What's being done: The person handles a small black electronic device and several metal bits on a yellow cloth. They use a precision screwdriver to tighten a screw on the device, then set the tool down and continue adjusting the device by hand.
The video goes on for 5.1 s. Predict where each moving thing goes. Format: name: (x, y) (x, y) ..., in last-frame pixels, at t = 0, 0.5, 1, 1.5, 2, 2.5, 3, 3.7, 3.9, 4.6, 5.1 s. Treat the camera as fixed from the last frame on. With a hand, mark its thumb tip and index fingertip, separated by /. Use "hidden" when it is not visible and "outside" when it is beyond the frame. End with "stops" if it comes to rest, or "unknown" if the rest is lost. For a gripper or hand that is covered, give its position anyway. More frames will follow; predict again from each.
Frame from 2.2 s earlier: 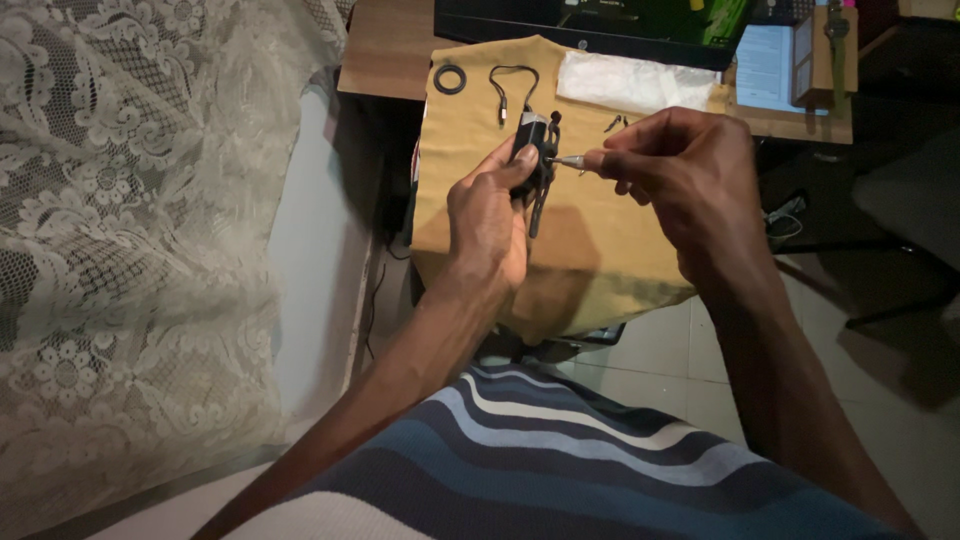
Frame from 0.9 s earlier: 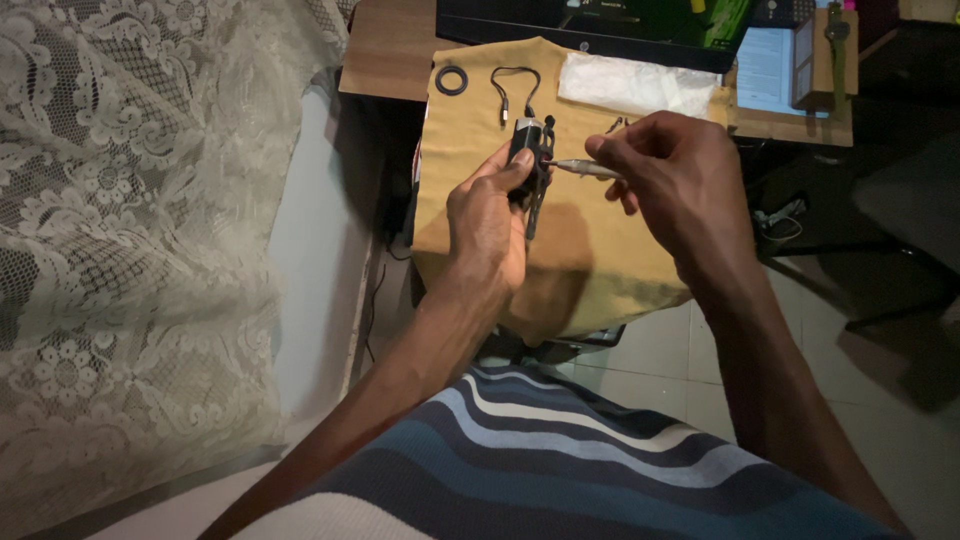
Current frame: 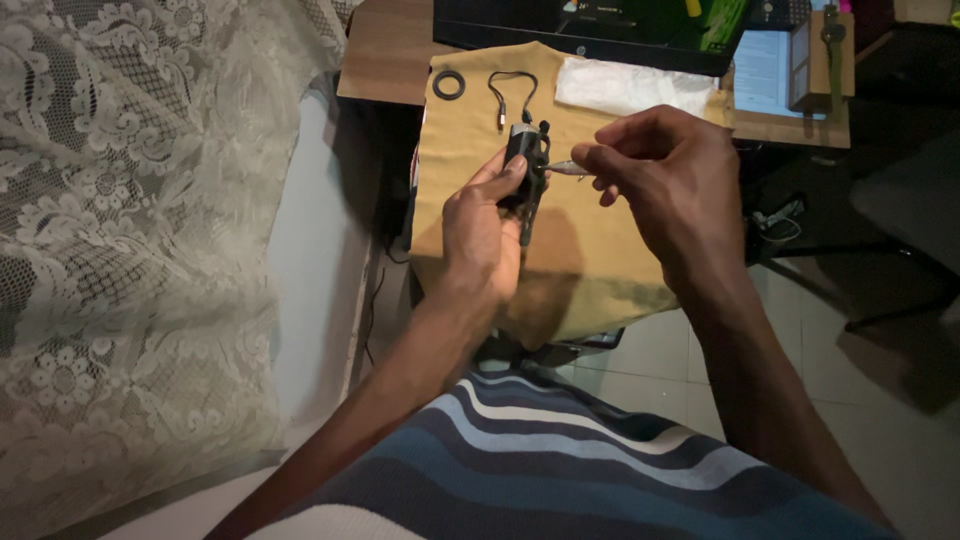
right hand: (585, 152)/(601, 143) (583, 157)/(595, 148) (583, 153)/(601, 137) (582, 160)/(608, 132) (582, 161)/(613, 127) (582, 149)/(609, 122) (587, 150)/(614, 110) (590, 174)/(606, 129) (588, 177)/(602, 130) (611, 164)/(612, 150) (630, 174)/(625, 164)

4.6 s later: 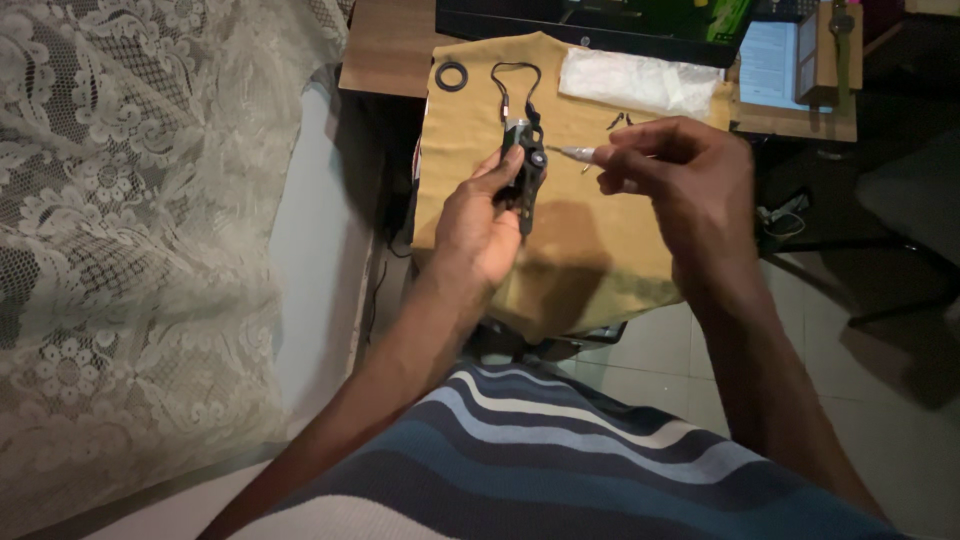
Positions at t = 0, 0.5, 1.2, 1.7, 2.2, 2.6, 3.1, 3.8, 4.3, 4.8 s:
black and silver bike light: (514, 153) (523, 154) (511, 149) (516, 146) (524, 150) (523, 152) (517, 150) (490, 153) (494, 149) (498, 145)
black rubber mounting strap: (533, 175) (539, 174) (523, 165) (528, 161) (535, 165) (537, 167) (530, 165) (501, 170) (507, 165) (512, 161)
silver precision screwdriver: (612, 160) (623, 173) (650, 187) (647, 180) (661, 190) stops
screw with round black washer: (538, 158) (548, 154) (534, 146) (539, 142) (548, 146) (551, 147) (589, 129) (574, 137) stops
left hand: (511, 154)/(521, 141) (514, 153)/(525, 144) (496, 146)/(517, 139) (500, 141)/(522, 133) (509, 147)/(530, 142) (513, 149)/(530, 140) (503, 143)/(531, 134) (475, 150)/(502, 140) (478, 146)/(505, 137) (483, 143)/(509, 133)
right hand: (614, 156)/(614, 142) (632, 167)/(628, 157) (642, 187)/(654, 170) (632, 182)/(635, 173) (555, 148)/(567, 123) (553, 158)/(561, 134) (605, 142)/(596, 129) (570, 144)/(583, 119) (568, 146)/(583, 108) (568, 128)/(575, 118)

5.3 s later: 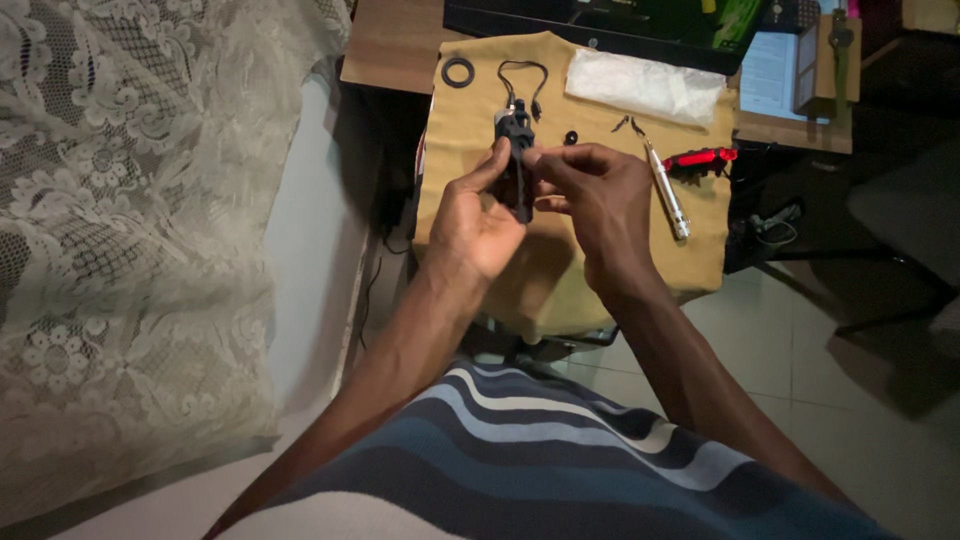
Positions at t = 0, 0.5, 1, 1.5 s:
black rubber mounting strap: (521, 164) (519, 166) (523, 170) (569, 150)
right hand: (537, 156)/(538, 159) (533, 160)/(533, 158) (543, 161)/(541, 169) (591, 148)/(573, 150)

